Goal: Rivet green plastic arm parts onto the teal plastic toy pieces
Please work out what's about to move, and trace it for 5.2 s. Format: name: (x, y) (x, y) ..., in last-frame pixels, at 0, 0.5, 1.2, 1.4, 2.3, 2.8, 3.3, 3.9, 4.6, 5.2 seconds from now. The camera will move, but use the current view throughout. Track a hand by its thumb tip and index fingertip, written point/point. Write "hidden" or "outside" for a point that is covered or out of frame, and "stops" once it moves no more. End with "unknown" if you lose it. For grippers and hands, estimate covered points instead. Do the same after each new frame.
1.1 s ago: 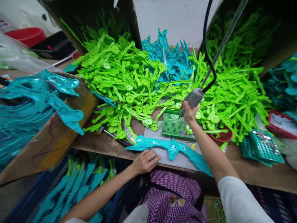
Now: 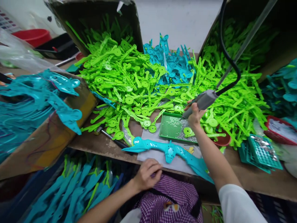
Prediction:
grey electric screwdriver: (202, 102) (217, 110) (214, 117) (222, 120) (260, 176) (250, 179) (246, 182) (178, 126) (148, 105) (154, 109)
left hand: (159, 170)/(163, 166) (182, 133)/(180, 127) (185, 136)/(184, 137) (188, 139)/(186, 132) (219, 177)/(217, 182) (221, 181)/(218, 183) (222, 181)/(218, 182) (180, 142)/(175, 125) (161, 117)/(153, 111) (167, 122)/(159, 117)
right hand: (194, 102)/(189, 103) (205, 111)/(197, 110) (201, 119)/(195, 117) (210, 122)/(201, 120) (241, 176)/(229, 166) (228, 177)/(222, 167) (223, 176)/(220, 171) (184, 140)/(178, 129) (277, 127)/(272, 128) (273, 135)/(282, 139)

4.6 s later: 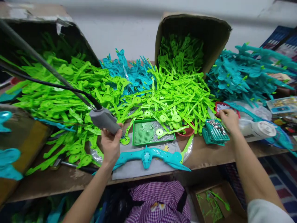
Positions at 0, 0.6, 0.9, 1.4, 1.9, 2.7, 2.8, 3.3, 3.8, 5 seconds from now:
grey electric screwdriver: (106, 121) (113, 123) (111, 125) (114, 124) (112, 127) (113, 121) (114, 121) (114, 121) (123, 132) (139, 109)
left hand: (122, 129)/(115, 125) (129, 132)/(123, 128) (129, 133)/(123, 129) (130, 132)/(124, 129) (129, 134)/(122, 130) (125, 131)/(120, 127) (126, 132)/(121, 128) (126, 134)/(124, 129) (133, 148)/(137, 140) (136, 161)/(134, 153)
right hand: (219, 109)/(218, 111) (222, 115)/(227, 116) (221, 113)/(227, 114) (223, 113)/(224, 114) unknown

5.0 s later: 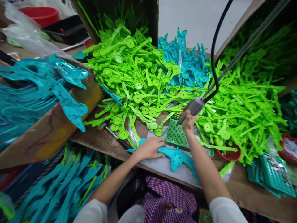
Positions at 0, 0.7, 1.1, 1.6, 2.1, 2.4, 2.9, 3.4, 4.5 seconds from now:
teal toy bow with green arms: (176, 158) (176, 158) (177, 158) (177, 158) (176, 159) (177, 159) (177, 159) (176, 163) (180, 172)
grey electric screwdriver: (193, 108) (202, 108) (241, 161) (236, 167) (221, 141) (214, 129) (196, 114) (154, 84) (154, 84)
left hand: (165, 157)/(164, 148) (165, 157)/(164, 148) (164, 157)/(164, 148) (165, 156)/(164, 148) (165, 157)/(164, 148) (165, 157)/(164, 149) (161, 157)/(161, 147) (130, 156)/(130, 155) (130, 147)/(132, 145)
right hand: (187, 110)/(182, 111) (196, 110)/(188, 112) (232, 165)/(208, 147) (222, 169)/(206, 153) unknown

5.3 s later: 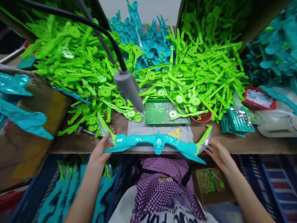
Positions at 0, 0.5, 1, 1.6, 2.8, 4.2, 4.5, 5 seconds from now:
teal toy bow with green arms: (159, 142) (161, 145) (157, 139) (159, 135) (157, 139) (157, 136) stops
grey electric screwdriver: (129, 90) (129, 90) (129, 90) (129, 90) (129, 90) (164, 82) (173, 77) (214, 124)
left hand: (110, 134)/(113, 131) (112, 128)/(116, 124) (109, 140)/(93, 135) (203, 148)/(199, 145) (147, 140)/(149, 132) (147, 138)/(148, 129) stops
right hand: (210, 141)/(210, 140) (208, 135)/(209, 133) (217, 126)/(221, 126) (218, 116)/(221, 115) (158, 110)/(164, 96) (152, 81)/(151, 84) (159, 78)/(156, 81) (199, 131)/(189, 125)

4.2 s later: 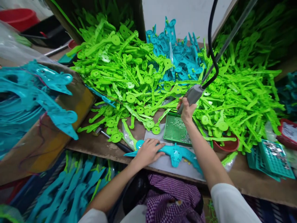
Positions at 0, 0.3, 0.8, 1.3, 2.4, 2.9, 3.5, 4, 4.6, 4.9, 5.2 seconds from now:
teal toy bow with green arms: (175, 155) (175, 154) (176, 155) (176, 154) (176, 155) (176, 156) (179, 157) (182, 162) (176, 164) (182, 165) (180, 162)
grey electric screwdriver: (192, 97) (208, 98) (278, 184) (274, 186) (251, 162) (218, 114) stops
left hand: (164, 154)/(165, 144) (164, 154)/(165, 144) (164, 153)/(165, 144) (165, 153)/(165, 143) (165, 155)/(166, 145) (162, 154)/(164, 146) (161, 152)/(165, 144) (160, 153)/(163, 149) (161, 167)/(167, 160) (169, 170)/(172, 161) (170, 173)/(171, 168)
right hand: (184, 97)/(181, 99) (198, 98)/(190, 99) (250, 177)/(226, 159) (242, 175)/(221, 161) (201, 136)/(202, 133) (227, 162)/(238, 154) (261, 165)/(257, 165) (274, 168)/(271, 170) (246, 194)/(241, 185) (232, 195)/(224, 196) (143, 157)/(143, 155)

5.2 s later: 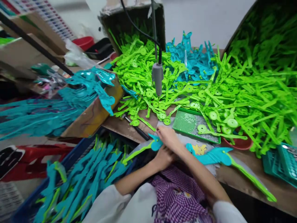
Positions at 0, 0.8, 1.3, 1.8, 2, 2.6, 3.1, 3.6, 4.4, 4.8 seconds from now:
teal toy bow with green arms: (186, 151) (188, 150) (192, 151) (192, 151) (193, 152) (193, 151) (198, 156) (200, 157) (196, 159) (197, 155)
small metal hammer with black grip: (134, 126) (126, 124) (235, 175) (251, 198) (241, 191) (262, 207) (227, 141) (179, 156) (159, 153) (141, 116)
left hand: (175, 157)/(177, 155) (176, 154)/(183, 152) (180, 155)/(191, 155) (180, 155)/(192, 156) (180, 155)/(192, 156) (182, 155)/(194, 155) (177, 154)/(180, 147) (143, 149)/(140, 155) (143, 148)/(141, 155) (142, 152)/(143, 148)
right hand: (154, 134)/(155, 135) (130, 131)/(134, 134) (233, 190)/(227, 188) (237, 201)/(233, 202) (238, 202)/(233, 203) (260, 218)/(253, 220) (209, 155)/(202, 152) (180, 165)/(179, 154) (163, 159)/(161, 150) (145, 125)/(142, 116)

